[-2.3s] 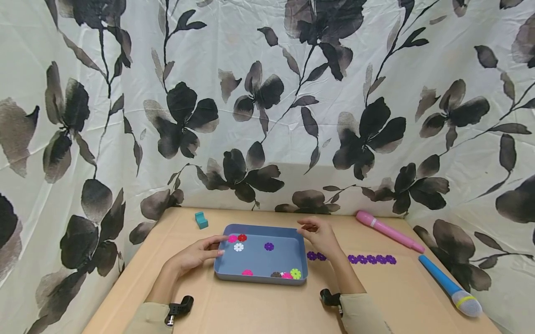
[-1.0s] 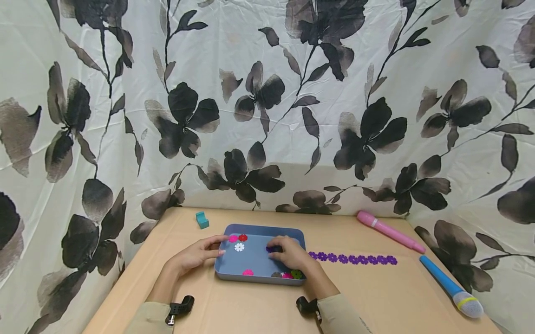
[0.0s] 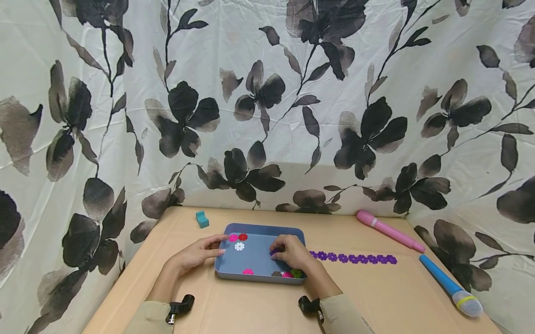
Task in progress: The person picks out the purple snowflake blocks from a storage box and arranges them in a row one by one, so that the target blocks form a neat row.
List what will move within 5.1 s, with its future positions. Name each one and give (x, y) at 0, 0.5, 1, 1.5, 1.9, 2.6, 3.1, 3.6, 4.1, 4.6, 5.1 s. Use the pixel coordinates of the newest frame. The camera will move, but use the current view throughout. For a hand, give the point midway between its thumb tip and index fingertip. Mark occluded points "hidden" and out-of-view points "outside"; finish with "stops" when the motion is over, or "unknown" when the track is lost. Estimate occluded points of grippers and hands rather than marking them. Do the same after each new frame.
purple snowflake block: (274, 250) (277, 245) (296, 237) (316, 227) (344, 223) (374, 233) (393, 246) (399, 254) (400, 256) (399, 256) hidden
right hand: (269, 256) (274, 247) (293, 238) (316, 228) (342, 224) (376, 233) (394, 248) (402, 254) (403, 257) (404, 256) (378, 236)

